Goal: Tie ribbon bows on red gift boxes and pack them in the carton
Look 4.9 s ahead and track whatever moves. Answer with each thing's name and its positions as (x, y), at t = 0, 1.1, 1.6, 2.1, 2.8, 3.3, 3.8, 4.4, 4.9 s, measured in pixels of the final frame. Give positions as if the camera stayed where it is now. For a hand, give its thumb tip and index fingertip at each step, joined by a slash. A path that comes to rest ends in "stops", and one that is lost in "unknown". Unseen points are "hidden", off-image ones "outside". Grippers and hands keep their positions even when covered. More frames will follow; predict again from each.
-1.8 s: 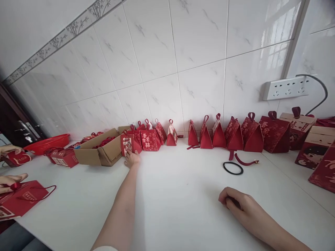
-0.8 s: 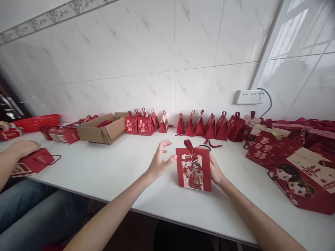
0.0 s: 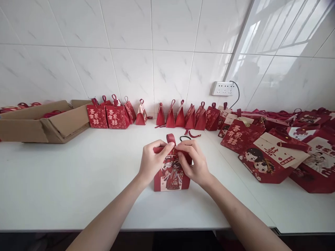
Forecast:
red triangular gift box with wedding couple picture: (172, 171) (174, 171) (175, 171) (176, 171) (176, 161) (192, 139) (184, 168) (185, 155) (187, 156)
left hand: (173, 143)/(169, 155) (175, 148)/(174, 147) (174, 150)/(174, 151) (176, 152)/(175, 150) (154, 135)/(168, 143) (172, 150)/(174, 152) (176, 160)/(186, 155) (179, 159)/(184, 155) (179, 162)/(182, 164)
right hand: (181, 153)/(174, 150) (181, 151)/(181, 145) (182, 149)/(180, 151) (182, 150)/(180, 152) (184, 148)/(180, 149) (187, 145)/(187, 147) (196, 140)/(189, 143) (197, 138)/(190, 140) (199, 138)/(191, 141)

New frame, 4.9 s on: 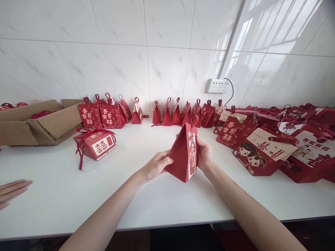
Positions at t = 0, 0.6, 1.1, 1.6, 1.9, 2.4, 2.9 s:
red triangular gift box with wedding couple picture: (183, 153) (181, 147) (176, 152) (177, 146) (212, 150) (171, 158) (163, 162)
left hand: (176, 159)/(179, 161) (173, 149)/(172, 140) unknown
right hand: (195, 135)/(188, 138) (194, 132)/(191, 138) (187, 142)/(181, 147) (187, 136)/(181, 137) (192, 138)/(187, 151) (186, 140)/(179, 149) (170, 155)/(168, 152)

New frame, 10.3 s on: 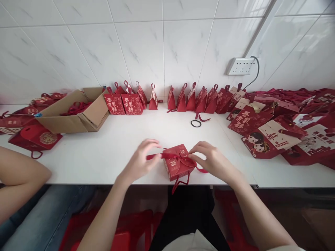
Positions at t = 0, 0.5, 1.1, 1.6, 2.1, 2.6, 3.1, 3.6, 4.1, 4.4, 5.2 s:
red gift box with ribbon bow and cord handles: (178, 162) (178, 163) (175, 169) (174, 175) (175, 164) (178, 165) (176, 166) (177, 167) (184, 170) stops
left hand: (159, 155)/(161, 150) (170, 157)/(168, 153) (169, 119)/(154, 125) (183, 104)/(177, 108) (159, 141)/(161, 136) (174, 163)/(165, 169) (167, 157)/(157, 164) (166, 159)/(156, 167) (174, 164)/(166, 172) (175, 166)/(175, 170) (180, 162)/(181, 165)
right hand: (192, 154)/(191, 154) (196, 161)/(190, 158) (196, 125)/(199, 126) (184, 116)/(185, 123) (200, 161)/(202, 171) (189, 161)/(196, 164) (190, 163)/(198, 170) (197, 166)/(200, 172) (184, 159)/(179, 161) (185, 159)/(183, 155) (185, 158)/(183, 161)

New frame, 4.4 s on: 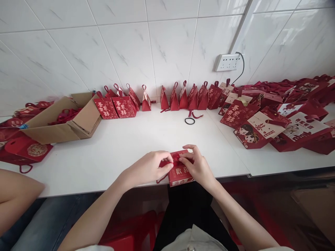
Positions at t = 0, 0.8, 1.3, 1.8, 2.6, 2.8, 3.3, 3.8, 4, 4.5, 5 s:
left hand: (171, 165)/(172, 169) (176, 161)/(177, 163) (178, 158)/(182, 165) (177, 160)/(181, 170) (168, 168)/(171, 172) (171, 169)/(171, 171) (173, 168)/(171, 177) (172, 169)/(172, 175) (170, 168)/(171, 175) (167, 165)/(168, 174) (176, 171)/(169, 157)
right hand: (181, 157)/(178, 153) (181, 156)/(179, 159) (182, 155)/(179, 157) (187, 162)/(185, 163) (200, 162)/(198, 166) (197, 163)/(200, 165) (193, 160)/(195, 170) (198, 165)/(192, 169) (200, 165)/(192, 171) (200, 165)/(196, 171) (214, 160)/(200, 152)

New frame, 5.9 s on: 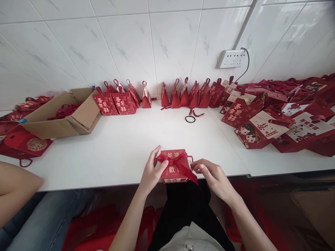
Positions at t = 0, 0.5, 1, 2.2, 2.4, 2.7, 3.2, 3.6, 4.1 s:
left hand: (165, 158)/(162, 148) (163, 154)/(158, 167) (161, 156)/(159, 167) (151, 163)/(149, 172) (163, 152)/(156, 164) (164, 153)/(157, 165) (163, 155)/(160, 167) (174, 159)/(163, 148) (159, 159)/(159, 161)
right hand: (198, 162)/(194, 170) (182, 151)/(188, 161) (187, 154)/(192, 164) (194, 157)/(190, 147) (183, 145)/(192, 157) (183, 148)/(189, 158) (188, 150)/(191, 160) (182, 180)/(182, 143) (186, 169)/(193, 139)

